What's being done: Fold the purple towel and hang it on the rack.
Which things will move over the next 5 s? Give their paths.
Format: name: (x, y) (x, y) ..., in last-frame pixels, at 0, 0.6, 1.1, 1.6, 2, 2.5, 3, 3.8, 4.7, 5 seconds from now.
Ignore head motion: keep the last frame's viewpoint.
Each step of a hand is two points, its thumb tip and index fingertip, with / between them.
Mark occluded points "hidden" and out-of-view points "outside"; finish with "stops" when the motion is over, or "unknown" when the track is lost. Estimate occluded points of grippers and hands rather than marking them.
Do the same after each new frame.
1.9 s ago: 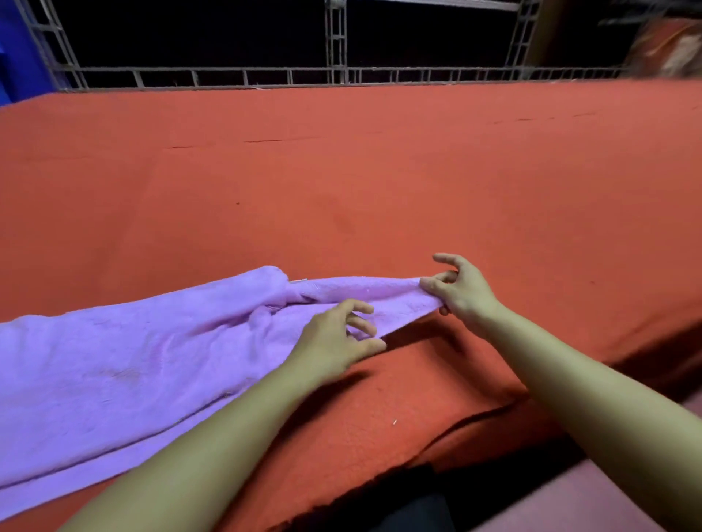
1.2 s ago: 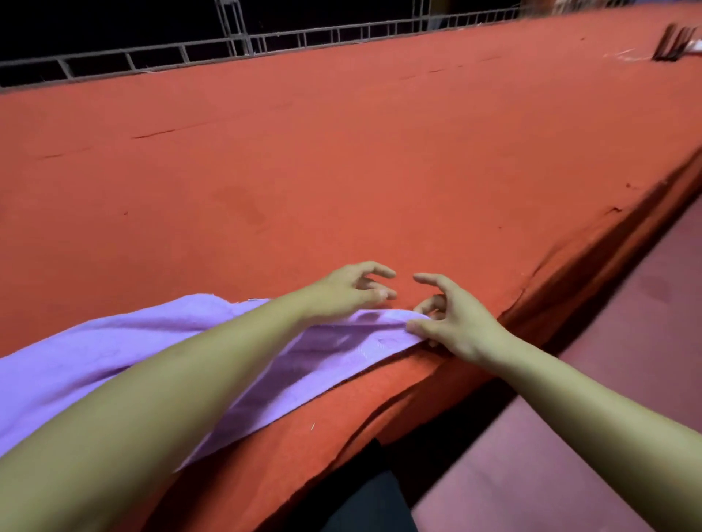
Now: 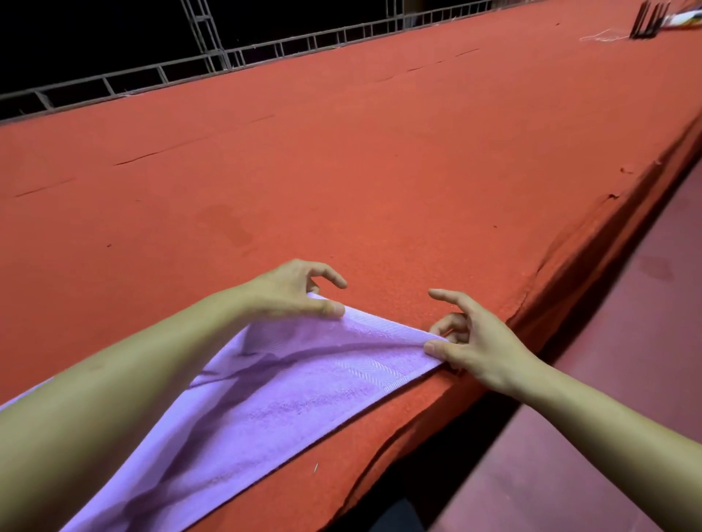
purple towel: (241, 422) (202, 407) (231, 390) (292, 364) (265, 379) (138, 430) (66, 499) outside (95, 453) (129, 501)
left hand: (346, 311)/(348, 289) (273, 254)/(276, 226) (274, 228)/(264, 199) (318, 238)/(310, 216) (317, 243)/(307, 225) (49, 464)/(43, 437) outside outside outside outside
right hand: (423, 348)/(426, 291) (421, 347)/(422, 294) (419, 336)/(424, 285) (435, 323)/(434, 269) (431, 323)/(434, 273) (228, 434)/(200, 406) (173, 530)/(134, 507) outside outside outside

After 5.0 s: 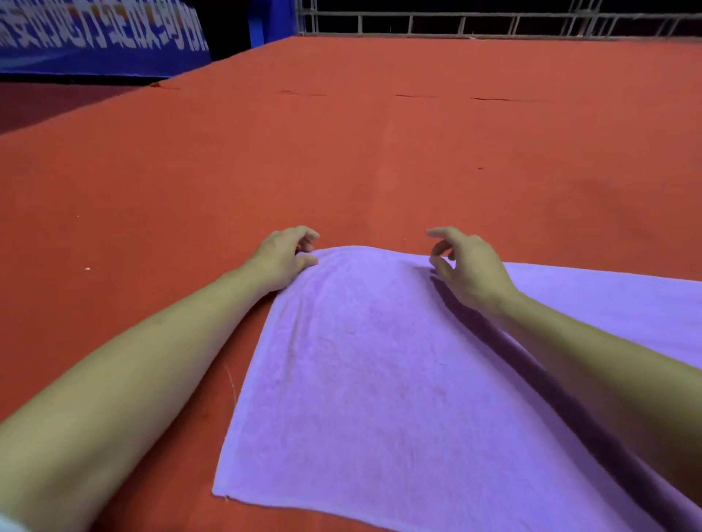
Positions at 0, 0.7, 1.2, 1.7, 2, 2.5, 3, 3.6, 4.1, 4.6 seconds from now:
purple towel: (472, 395) (497, 384) (540, 411) (528, 440) (585, 444) (632, 486) (647, 495) (573, 452) (573, 452) (603, 407)
left hand: (312, 260)/(315, 240) (311, 229)/(323, 218) (274, 291)/(284, 261) (228, 453)/(238, 415) (233, 483)/(244, 446) (241, 498)/(247, 439) (211, 464)/(229, 420) (421, 443)/(428, 413) outside outside
right hand: (436, 257)/(425, 233) (463, 261)/(455, 233) (498, 292)/(492, 247) (535, 464)/(522, 409) (536, 508)/(528, 457) outside/(524, 499) outside/(534, 507) (622, 526)/(607, 468) outside outside

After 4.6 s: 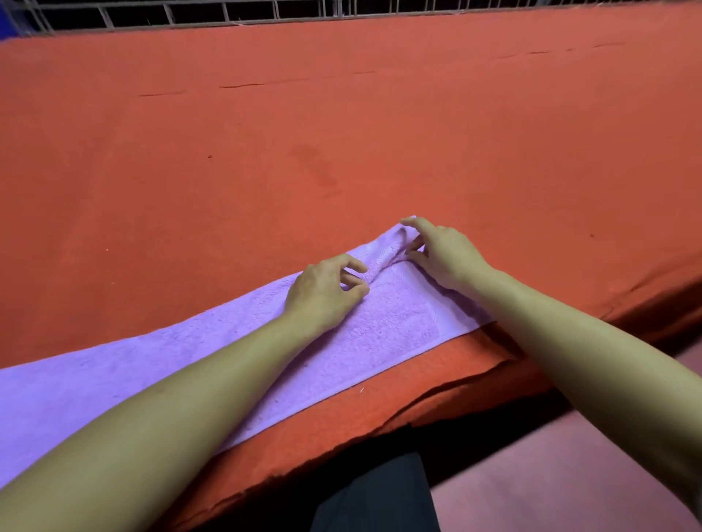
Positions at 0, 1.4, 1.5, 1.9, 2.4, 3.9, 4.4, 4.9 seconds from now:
purple towel: (225, 335) (337, 359) (338, 357) (343, 343) (335, 341) (252, 358) (222, 375) (222, 376)
left hand: (363, 286)/(366, 272) (425, 233)/(421, 228) (439, 233)/(429, 230) (449, 247)/(439, 241) (455, 249)/(448, 233) (239, 381)/(233, 353) (173, 453)/(174, 414) (169, 451)/(181, 423)
right hand: (409, 253)/(401, 223) (483, 296)/(491, 266) (483, 302)/(490, 267) (482, 303)/(488, 257) (486, 305)/(487, 263) (319, 364)/(300, 336) (270, 405)/(248, 383) (276, 413)/(254, 390)

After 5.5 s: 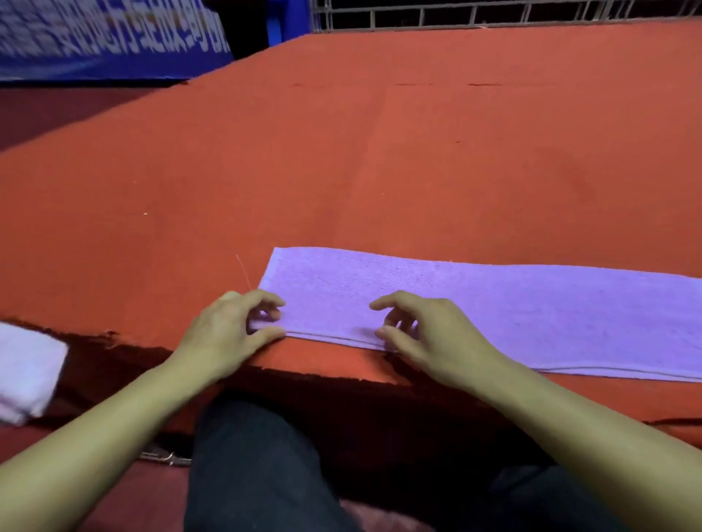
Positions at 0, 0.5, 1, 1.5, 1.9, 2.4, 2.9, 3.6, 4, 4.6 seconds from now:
purple towel: (516, 313) (439, 301) (468, 292) (455, 324) (454, 322) (465, 316) (479, 326) (491, 335) (542, 344) (541, 310)
left hand: (283, 333)/(285, 309) (242, 327)/(249, 312) (286, 251)/(288, 241) (289, 257)/(294, 246) (266, 254)/(279, 226) (240, 317)/(247, 277) (248, 325)/(256, 302) (576, 296)/(586, 281) (636, 305)/(641, 284) (670, 321)/(682, 297)
right hand: (384, 330)/(370, 308) (311, 314)/(298, 298) (351, 255)/(346, 238) (372, 259)/(366, 243) (375, 258)/(364, 230) (364, 323)/(346, 285) (362, 341)/(349, 303) (692, 296)/(681, 260) outside outside

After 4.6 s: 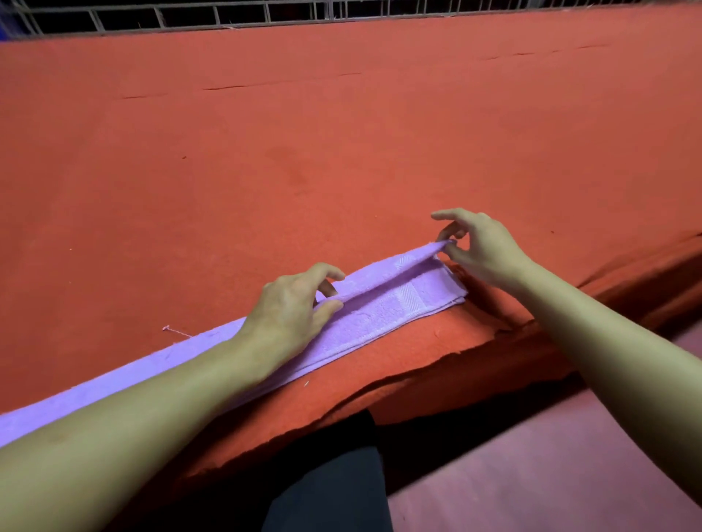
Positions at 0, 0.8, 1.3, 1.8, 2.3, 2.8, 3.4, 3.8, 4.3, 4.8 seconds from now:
purple towel: (225, 342) (200, 363) (185, 389) (148, 414) (95, 439) outside outside stops
left hand: (339, 301)/(341, 276) (311, 339)/(318, 318) (146, 426)/(140, 397) (132, 443)/(135, 415) (95, 468)/(86, 435) (72, 478)/(70, 443) outside outside (234, 363)/(233, 309) (325, 332)/(327, 283)
right hand: (449, 245)/(432, 218) (445, 278)/(430, 254) (258, 372)/(232, 344) (273, 374)/(251, 356) (201, 403)/(176, 387) (181, 429)/(163, 406) (98, 434)/(95, 377) (70, 451)/(80, 383) (241, 357)/(238, 304) (361, 307)/(358, 271)

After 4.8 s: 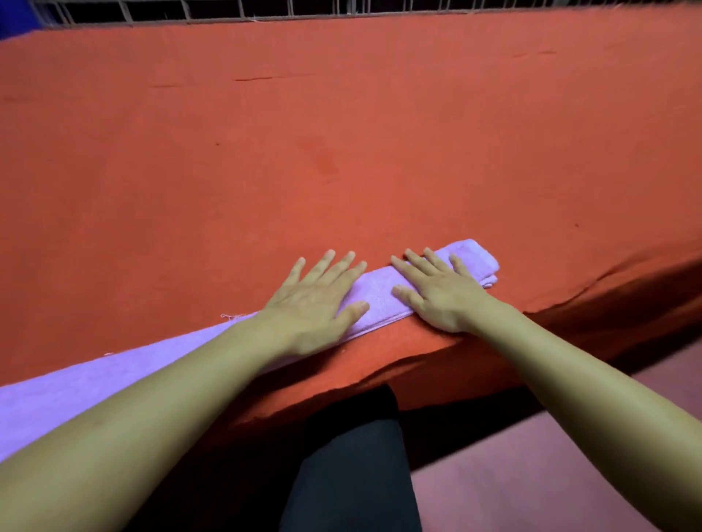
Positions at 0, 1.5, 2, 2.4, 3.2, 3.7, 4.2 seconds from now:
purple towel: (214, 340) (278, 320) (268, 318) (329, 324) (95, 387) (60, 409) (86, 394)
left hand: (363, 304)/(364, 260) (469, 210)/(450, 235) (434, 251)/(421, 221) (401, 225)/(374, 196) outside outside outside
right hand: (394, 285)/(390, 252) (504, 209)/(477, 213) (445, 244)/(449, 197) (401, 204)/(396, 170) outside outside (123, 366)/(134, 325)

